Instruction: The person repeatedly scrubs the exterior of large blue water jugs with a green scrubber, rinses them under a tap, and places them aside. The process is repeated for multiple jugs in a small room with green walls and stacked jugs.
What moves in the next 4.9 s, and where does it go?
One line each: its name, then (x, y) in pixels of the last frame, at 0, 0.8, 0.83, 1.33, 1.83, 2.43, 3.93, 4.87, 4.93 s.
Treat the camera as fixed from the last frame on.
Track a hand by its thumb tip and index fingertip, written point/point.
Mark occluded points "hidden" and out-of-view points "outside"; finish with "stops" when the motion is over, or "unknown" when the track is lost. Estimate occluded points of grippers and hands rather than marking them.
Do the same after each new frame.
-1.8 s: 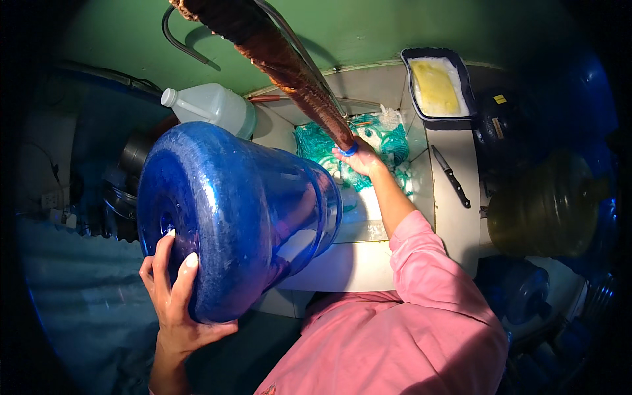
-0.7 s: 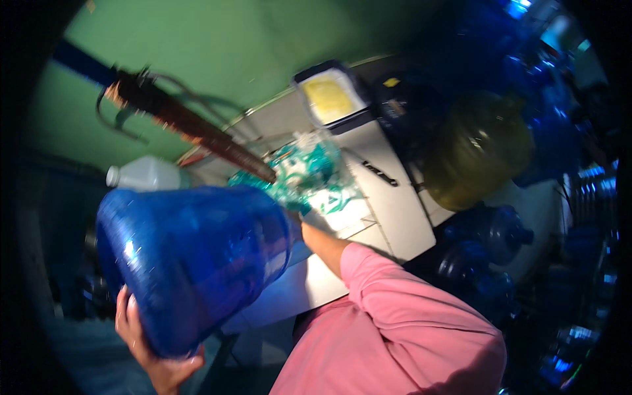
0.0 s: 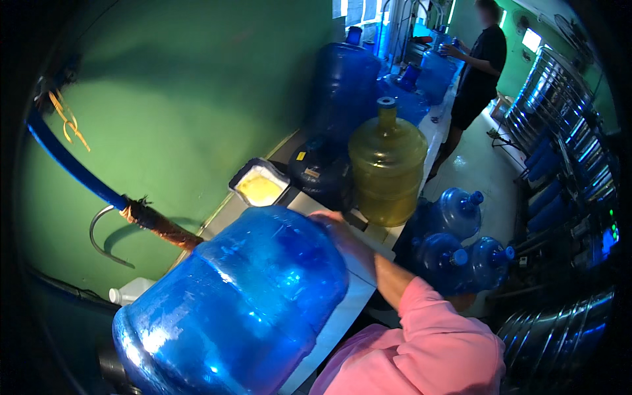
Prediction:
deep blue water jug: (235, 301) (475, 115) (471, 114) (440, 105) (425, 97) hidden hidden hidden hidden
pale blue water jug: (456, 213) (456, 213) (456, 213) (456, 213) (458, 212) (487, 183) (256, 295) (243, 288) (247, 288)
blue jug cap: (336, 223) (518, 99) (512, 100) (467, 87) hidden hidden hidden hidden hidden
blue jug cap: (476, 197) (476, 197) (476, 197) (474, 199) (473, 201) hidden (244, 288) (239, 285) (247, 285)
left hand: outside (387, 282)/(381, 249) (387, 282)/(381, 249) (382, 288)/(377, 256) (387, 287)/(377, 255) (409, 232)/(376, 161) (206, 283)/(211, 287) (245, 271)/(226, 278) (257, 273)/(236, 276)
right hand: (316, 212)/(309, 218) (510, 94)/(519, 93) (502, 96)/(512, 96) (457, 84)/(470, 85) (469, 208)/(472, 197) (532, 115)/(522, 64) (319, 243)/(305, 233) (255, 206)/(247, 193) (252, 219)/(248, 210)

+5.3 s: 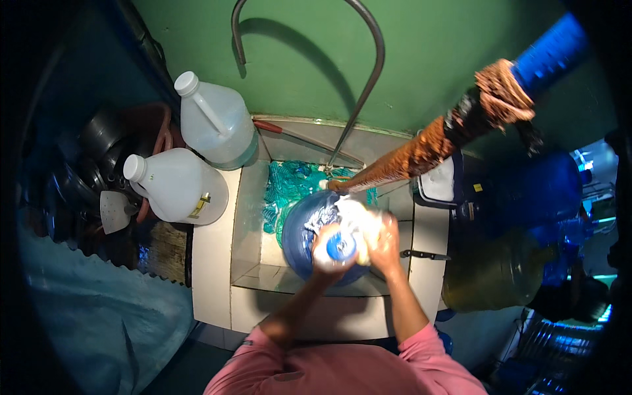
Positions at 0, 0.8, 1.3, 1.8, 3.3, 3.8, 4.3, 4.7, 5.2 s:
pale blue water jug: (322, 237) (303, 219) (295, 239) (304, 241) (338, 220) (343, 225) (341, 225) (357, 238) (359, 231)
blue jug cap: (339, 248) (318, 240) (171, 236) (239, 229) (359, 272) stops
yellow sponge: (364, 229) (374, 228) (378, 227) (433, 163) (438, 171) stops
blue hose with brown cloth sleeve: (430, 146) (430, 146) (430, 146) (430, 146) (425, 166) (418, 162) (421, 156) (407, 150) (423, 160)
left hand: (352, 256)/(344, 232) (335, 228)/(309, 204) (210, 239)/(201, 216) (277, 237)/(257, 214) (360, 212)/(341, 189) (373, 226)/(364, 198) (383, 202)/(379, 184) (359, 197)/(362, 190) (372, 204)/(371, 199)
right hand: (360, 233)/(360, 218) (353, 224)/(342, 224) (364, 227)/(362, 221) (422, 179)/(438, 153) (365, 229)/(372, 222) (375, 187)/(376, 172) (326, 212)/(336, 190) (372, 234)/(388, 211) (345, 220)/(371, 196)

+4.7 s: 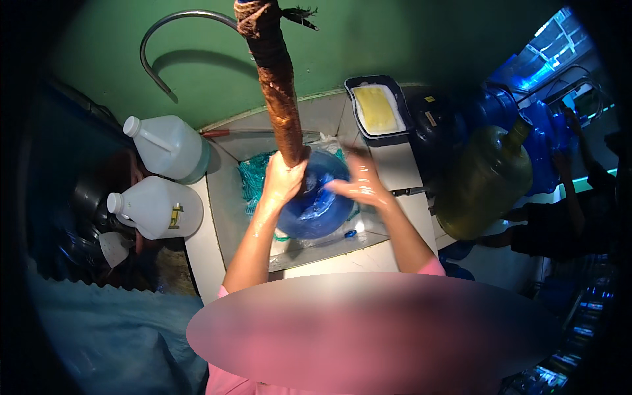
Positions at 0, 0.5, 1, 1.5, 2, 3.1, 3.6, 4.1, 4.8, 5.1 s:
pale blue water jug: (314, 196) (320, 190) (308, 193) (287, 186) (298, 199) (309, 198) (309, 196) (308, 195) (300, 198) (367, 209)
blue hose with brown cloth sleeve: (278, 94) (282, 94) (276, 94) (275, 70) (278, 89) (289, 101) (290, 103) (292, 99) (246, 93) (274, 90)
left hand: (303, 158)/(305, 152) (315, 160)/(314, 156) (301, 163)/(298, 151) (321, 111)/(299, 85) (301, 131)/(290, 108) (301, 152)/(294, 133) (309, 157)/(292, 133) (295, 167)/(280, 137) (233, 108)/(211, 96) (274, 215)/(264, 198)
right hand: (333, 189)/(341, 163) (304, 185)/(321, 156) (277, 186)/(276, 166) (268, 130)/(279, 107) (272, 147)/(280, 133) (287, 156)/(294, 147) (289, 160)/(292, 153) (284, 165)/(295, 154) (317, 162)/(319, 150) (507, 158)/(494, 141)

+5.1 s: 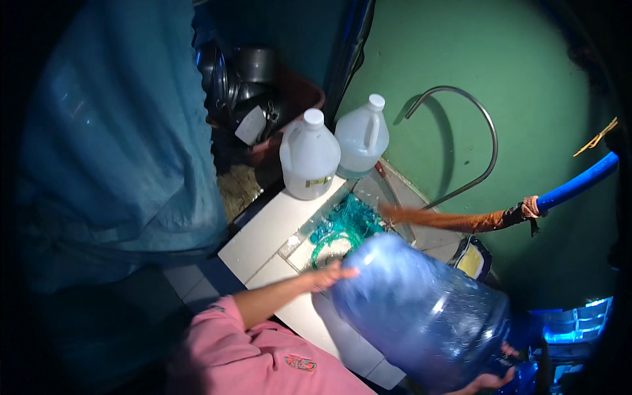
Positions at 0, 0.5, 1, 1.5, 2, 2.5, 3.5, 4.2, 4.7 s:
pale blue water jug: (425, 314) (409, 290) (374, 218) (346, 200) (364, 191) (376, 197) (366, 230) (397, 268) (384, 250)
blue hose with brown cloth sleeve: (459, 221) (459, 221) (459, 221) (459, 221) (459, 221) (459, 221) (459, 221) (454, 193) (477, 206)
left hand: (372, 258)/(364, 238) (342, 256)/(344, 234) (332, 270)/(362, 206) (227, 191)/(243, 63) (293, 261)/(361, 54) (325, 287)/(396, 70) (349, 394)/(435, 265) (412, 226)/(412, 201) (446, 175)/(456, 171)
right hand: (512, 354)/(515, 339) (502, 357)/(507, 333) (425, 319)/(429, 311) (384, 265)/(378, 259) (381, 256)/(371, 247) (381, 260)/(373, 249) (362, 254)/(351, 246) (416, 259)/(421, 259) (384, 221)/(397, 220)

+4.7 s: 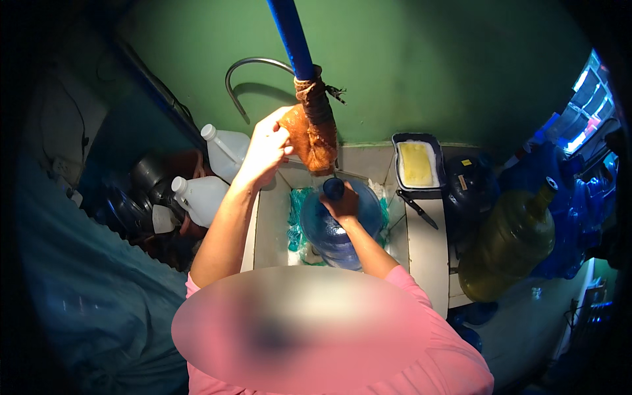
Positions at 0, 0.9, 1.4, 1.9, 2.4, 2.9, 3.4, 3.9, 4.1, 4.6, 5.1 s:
pale blue water jug: (341, 219) (350, 226) (348, 215) (334, 228) (325, 238) (338, 235) (326, 224) (346, 234) (316, 227) (210, 282) (216, 260)
blue hose with brown cloth sleeve: (314, 133) (320, 135) (332, 131) (349, 136) (358, 131) (352, 133) (331, 142) stops
left hand: (294, 126)/(308, 113) (352, 175)/(351, 175) (357, 183)/(348, 153) (340, 180)/(327, 134) (351, 181)/(350, 158) (356, 193)/(342, 175) (280, 150)/(265, 131) (262, 239)/(270, 223) (255, 279)/(241, 239) (217, 344)/(163, 286) (198, 344)/(140, 292)
right hand: (320, 195)/(334, 185) (322, 219)/(326, 200) (327, 199)/(333, 180) (320, 195)/(324, 177) (323, 211)/(324, 186) (338, 205)/(346, 177) (372, 195)/(374, 179) (496, 194)/(483, 178) (441, 194)/(425, 187) (280, 264)/(282, 271) (370, 285)/(374, 282)

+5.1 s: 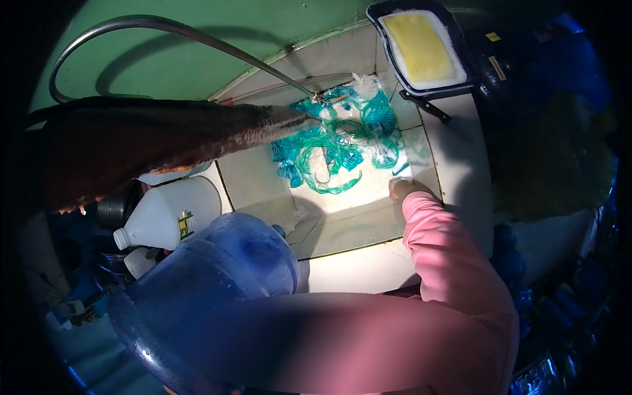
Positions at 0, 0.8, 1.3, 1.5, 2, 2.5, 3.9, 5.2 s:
pale blue water jug: (202, 291) (201, 319) (209, 306) (208, 310) (185, 333) (218, 288) (236, 300) (227, 322)
blue jug cap: (398, 182) hidden hidden hidden (335, 158) hidden (470, 180) hidden
left hand: (231, 388)/(164, 378) (237, 387)/(167, 366) (229, 388)/(182, 380) (229, 394)/(184, 387) (244, 389)/(178, 374) outside (255, 377)/(186, 366) outside/(190, 383)
right hand: (393, 201)/(396, 194) (351, 161)/(354, 163) (332, 184)/(332, 179) (334, 182)/(336, 181) (337, 145)/(343, 151) (310, 191)/(307, 198) (465, 172)/(470, 162) (335, 123)/(331, 123)

